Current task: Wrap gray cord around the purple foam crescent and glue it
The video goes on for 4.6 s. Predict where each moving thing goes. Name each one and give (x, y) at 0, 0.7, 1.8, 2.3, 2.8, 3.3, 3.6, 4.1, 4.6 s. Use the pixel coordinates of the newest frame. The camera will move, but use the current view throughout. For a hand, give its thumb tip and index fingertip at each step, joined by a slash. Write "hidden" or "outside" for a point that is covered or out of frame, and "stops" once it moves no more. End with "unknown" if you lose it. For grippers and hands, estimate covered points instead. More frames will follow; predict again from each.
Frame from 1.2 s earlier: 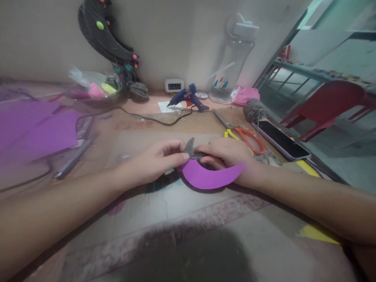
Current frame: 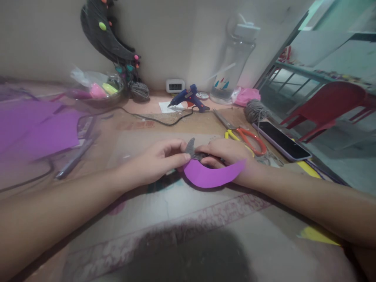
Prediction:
purple foam crescent with gray-wrapped tip: (210, 177) (210, 153) (206, 150) (205, 147) (208, 145) (209, 161) (214, 173) (208, 178) (208, 179)
small dark thread snips: (201, 156) hidden (227, 137) (231, 124) (231, 119) (228, 123) (223, 127) (206, 144) (198, 159)
left hand: (191, 157)/(183, 164) (189, 144)/(185, 153) (189, 142)/(183, 150) (183, 134)/(181, 149) (182, 131)/(180, 150) (184, 136)/(181, 155) (189, 143)/(183, 161) (187, 145)/(183, 158) (190, 148)/(185, 159)
right hand: (199, 160)/(194, 154) (226, 130)/(214, 136) (211, 139)/(215, 148) (212, 138)/(217, 148) (213, 135)/(222, 147) (231, 114)/(210, 121) (225, 117)/(209, 121) (207, 149)/(197, 141) (202, 165)/(196, 153)

